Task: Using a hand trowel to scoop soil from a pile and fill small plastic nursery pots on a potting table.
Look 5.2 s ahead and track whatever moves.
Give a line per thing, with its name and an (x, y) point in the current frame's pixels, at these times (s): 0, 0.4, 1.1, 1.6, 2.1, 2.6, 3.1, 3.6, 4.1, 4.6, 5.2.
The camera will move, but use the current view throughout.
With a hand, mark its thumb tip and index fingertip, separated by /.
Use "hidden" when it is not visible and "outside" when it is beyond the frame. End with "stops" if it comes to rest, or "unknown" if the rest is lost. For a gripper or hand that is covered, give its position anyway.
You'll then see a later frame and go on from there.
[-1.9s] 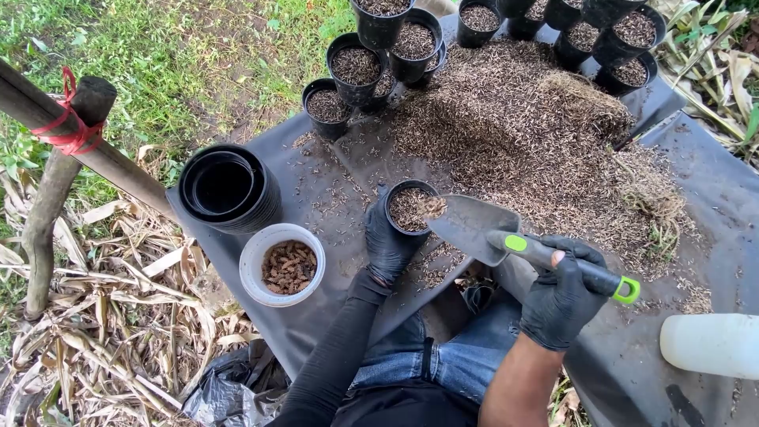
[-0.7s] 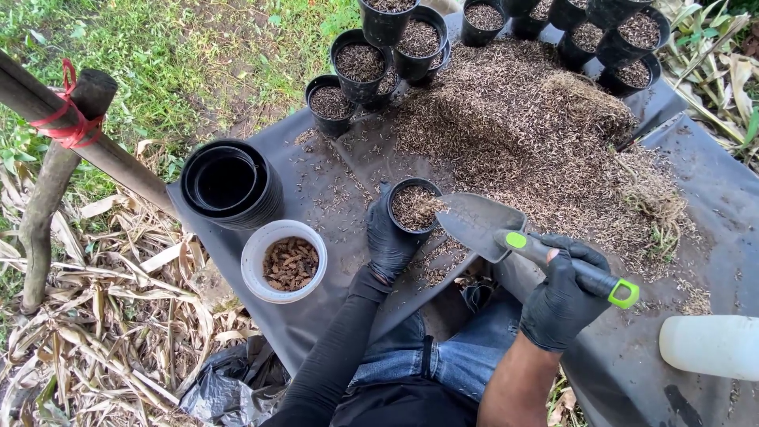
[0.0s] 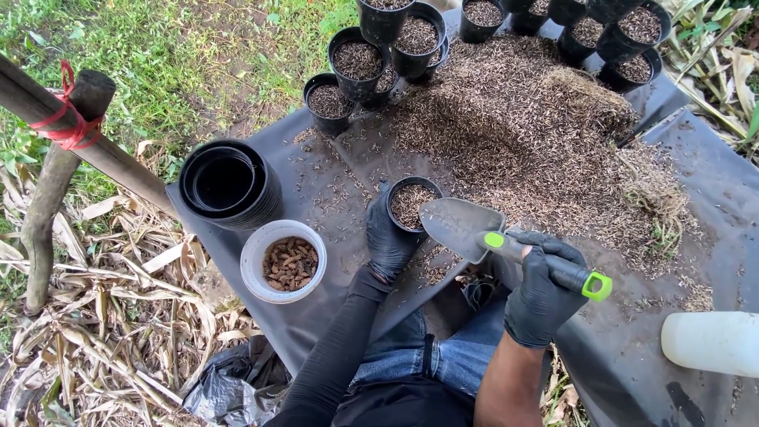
hand trowel with green and grey handle: (502, 243) (496, 236) (531, 209) (544, 223) (505, 228) (514, 231) (516, 242) (499, 235) (493, 234) (500, 236) (554, 213)
right hand: (529, 238)/(541, 248) (523, 233)/(535, 243) (547, 211)/(560, 221) (586, 232)/(596, 233) (537, 232)/(550, 236) (547, 237)/(560, 242) (550, 245)/(566, 253) (525, 235)/(540, 247) (517, 232)/(531, 241) (526, 235)/(538, 244) (585, 224)/(595, 223)

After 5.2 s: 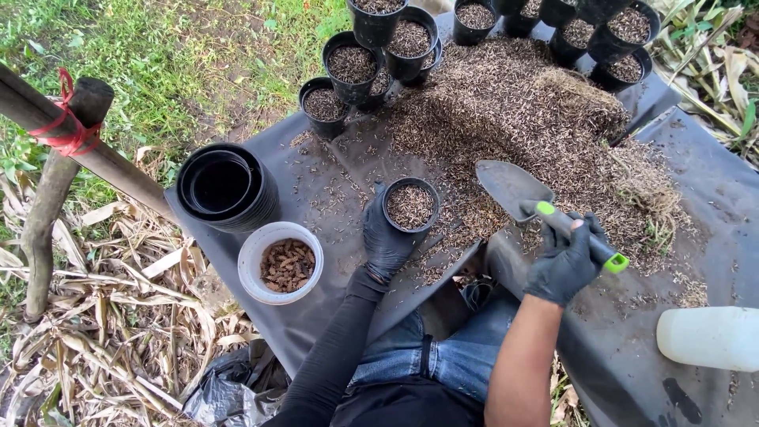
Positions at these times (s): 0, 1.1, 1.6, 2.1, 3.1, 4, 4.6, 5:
left hand: (432, 226)/(387, 188) (430, 226)/(385, 186) (430, 224)/(393, 188) (430, 223)/(390, 186) (429, 218)/(400, 180) (438, 236)/(421, 194) (436, 227)/(415, 186) (434, 226)/(407, 189)
right hand: (578, 220)/(588, 219) (521, 358)/(575, 371) unknown

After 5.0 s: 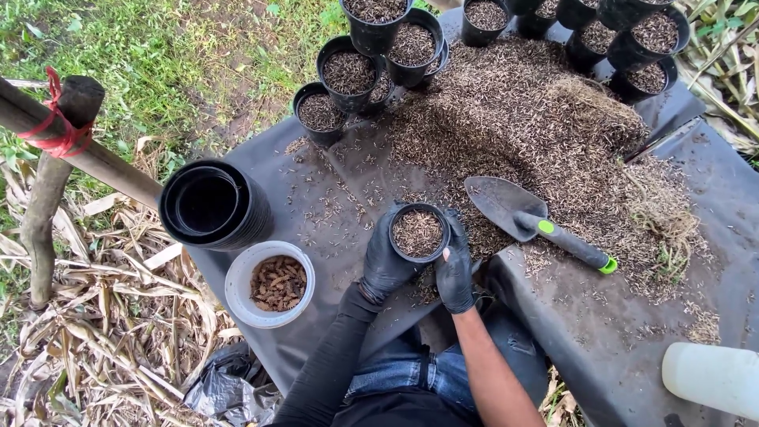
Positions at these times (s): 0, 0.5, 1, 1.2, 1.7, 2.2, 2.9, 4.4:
small black nursery pot: (419, 234) (402, 228) (346, 182) (311, 180) (289, 175) (288, 173) (288, 169) hidden
left hand: (433, 251)/(405, 211) (401, 232)/(376, 207) (375, 213)/(325, 192) (330, 223)/(305, 209) (343, 220)/(310, 214) (338, 228)/(308, 219) (330, 235)/(310, 222) (365, 222)/(336, 211)
right hand: (447, 251)/(448, 213) (381, 257)/(425, 201) (334, 211)/(359, 153) (298, 208)/(318, 148) (281, 206)/(294, 144) (281, 203)/(298, 152) (273, 201)/(296, 151) (213, 193)/(206, 198)

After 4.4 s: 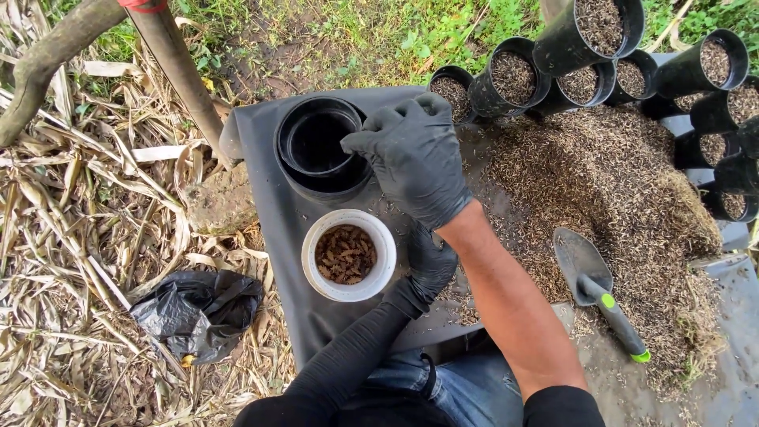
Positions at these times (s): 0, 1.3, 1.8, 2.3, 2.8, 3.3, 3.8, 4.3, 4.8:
hand trowel with green and grey handle: (601, 295) (604, 298) (562, 295) (589, 263) (575, 246) (593, 267) (599, 279) (613, 261) (666, 265)
small black nursery pot: (323, 139) (481, 237) (466, 232) (478, 236) (492, 239) (494, 240) (504, 243) (504, 243) (490, 237)
left hand: (442, 225)/(420, 203) (506, 265)/(470, 211) (497, 261)/(463, 208) (497, 260)/(467, 208) (508, 262)/(483, 212) (506, 264)/(486, 217) (530, 265)/(522, 221) (532, 265)/(519, 222) (503, 262)/(474, 209)
right hand: (364, 148)/(353, 150) (622, 326)/(624, 309) (581, 324)/(579, 295) (602, 280)/(605, 258) (587, 270)/(595, 243) (608, 288)/(616, 260) (625, 294)/(618, 265) (649, 279)/(618, 259) (693, 268)/(691, 262)

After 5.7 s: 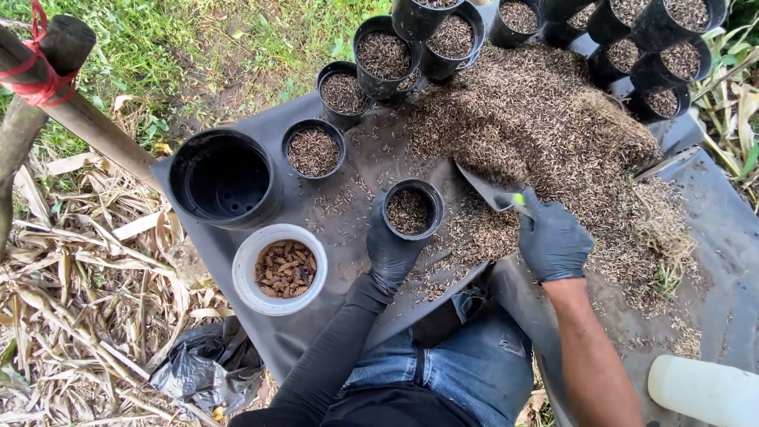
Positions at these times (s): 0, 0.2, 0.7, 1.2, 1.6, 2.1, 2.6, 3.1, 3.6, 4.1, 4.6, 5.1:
hand trowel with green and grey handle: (517, 199) (533, 197) (536, 215) (520, 222) (498, 215) (482, 217) (484, 218) (551, 204) (529, 195) (535, 225) (500, 217) (478, 212)
left hand: (428, 223)/(385, 196) (433, 225)/(392, 192) (438, 229)/(390, 188) (442, 231)/(392, 189) (439, 229)/(394, 191) (427, 228)/(408, 204) (429, 229)/(406, 200) (431, 230)/(386, 192) stops
right hand: (525, 215)/(523, 192) (545, 213)/(543, 185) (546, 222)/(533, 196) (546, 215)/(516, 200) (482, 198)/(525, 227) (489, 215)/(486, 209) (485, 217)/(484, 211) (552, 213)/(555, 201) (532, 206)/(538, 189) (547, 236)/(537, 208) (527, 225)/(495, 195) (467, 196)/(495, 205)

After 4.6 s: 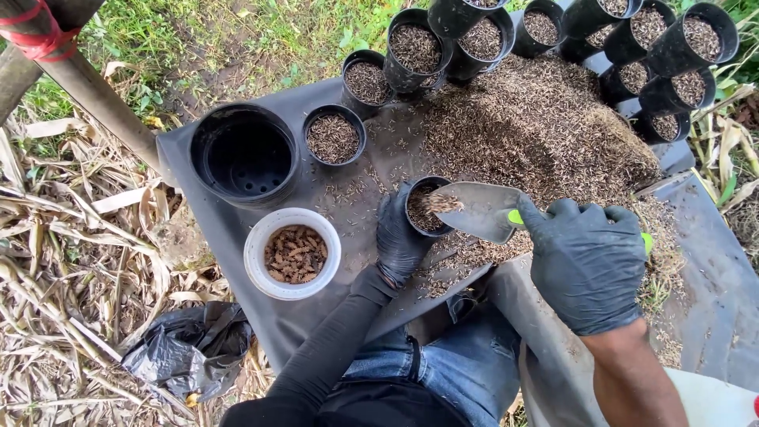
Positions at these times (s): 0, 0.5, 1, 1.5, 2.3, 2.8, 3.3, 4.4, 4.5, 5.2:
hand trowel with green and grey handle: (522, 218) (501, 211) (584, 222) (541, 247) stops
left hand: (451, 225)/(409, 181) (447, 224)/(411, 184) (446, 225)/(416, 185) (443, 225)/(412, 187) (435, 219)/(407, 187) stops
right hand: (552, 227)/(522, 195) (497, 194)/(523, 205) (594, 238)/(593, 214) (545, 267)/(561, 242) (342, 254)/(343, 251) (288, 247)/(299, 247) (303, 242)/(300, 242) (436, 207)/(433, 209) stops

